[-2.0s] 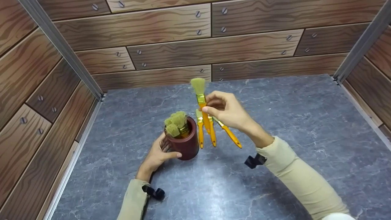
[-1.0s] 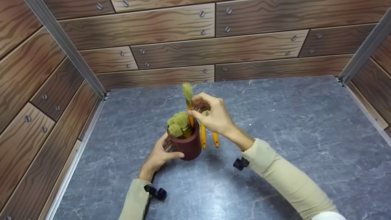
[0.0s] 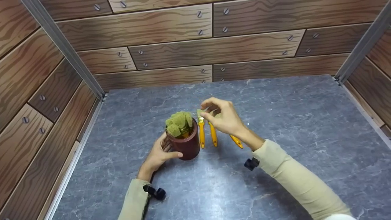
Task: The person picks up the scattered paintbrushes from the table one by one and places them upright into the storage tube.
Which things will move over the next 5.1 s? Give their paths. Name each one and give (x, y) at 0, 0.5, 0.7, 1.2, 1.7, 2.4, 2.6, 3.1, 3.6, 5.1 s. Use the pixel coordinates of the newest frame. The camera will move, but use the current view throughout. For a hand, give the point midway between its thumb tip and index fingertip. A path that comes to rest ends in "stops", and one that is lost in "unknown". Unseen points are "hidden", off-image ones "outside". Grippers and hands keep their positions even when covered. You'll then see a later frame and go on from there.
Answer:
orange-handled paintbrush: (233, 137) (233, 137) (233, 137) (228, 128) (229, 129) (215, 115) (208, 114) (194, 110) (180, 118) hidden
right hand: (206, 115) (224, 124) (229, 129) (233, 133) (233, 134) (220, 121) (214, 120) (198, 117) (186, 125) (211, 124)

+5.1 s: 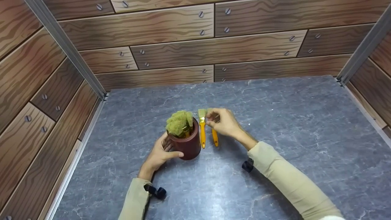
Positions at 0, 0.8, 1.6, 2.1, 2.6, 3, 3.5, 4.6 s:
orange-handled paintbrush: (214, 132) (215, 128) (213, 112) (207, 102) (197, 105) (186, 113) (183, 127) hidden
right hand: (212, 124) (220, 132) (219, 120) (210, 113) (198, 116) (188, 123) (186, 127) (204, 118)

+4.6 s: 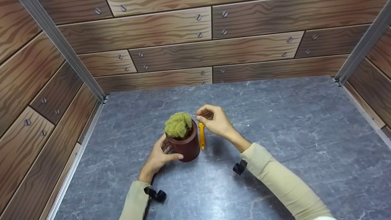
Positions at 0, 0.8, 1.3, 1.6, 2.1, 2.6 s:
orange-handled paintbrush: (202, 131) (202, 130) (205, 129) (205, 125) (209, 108) (205, 106)
right hand: (203, 120) (207, 134) (208, 134) (208, 129) (209, 115) (202, 113)

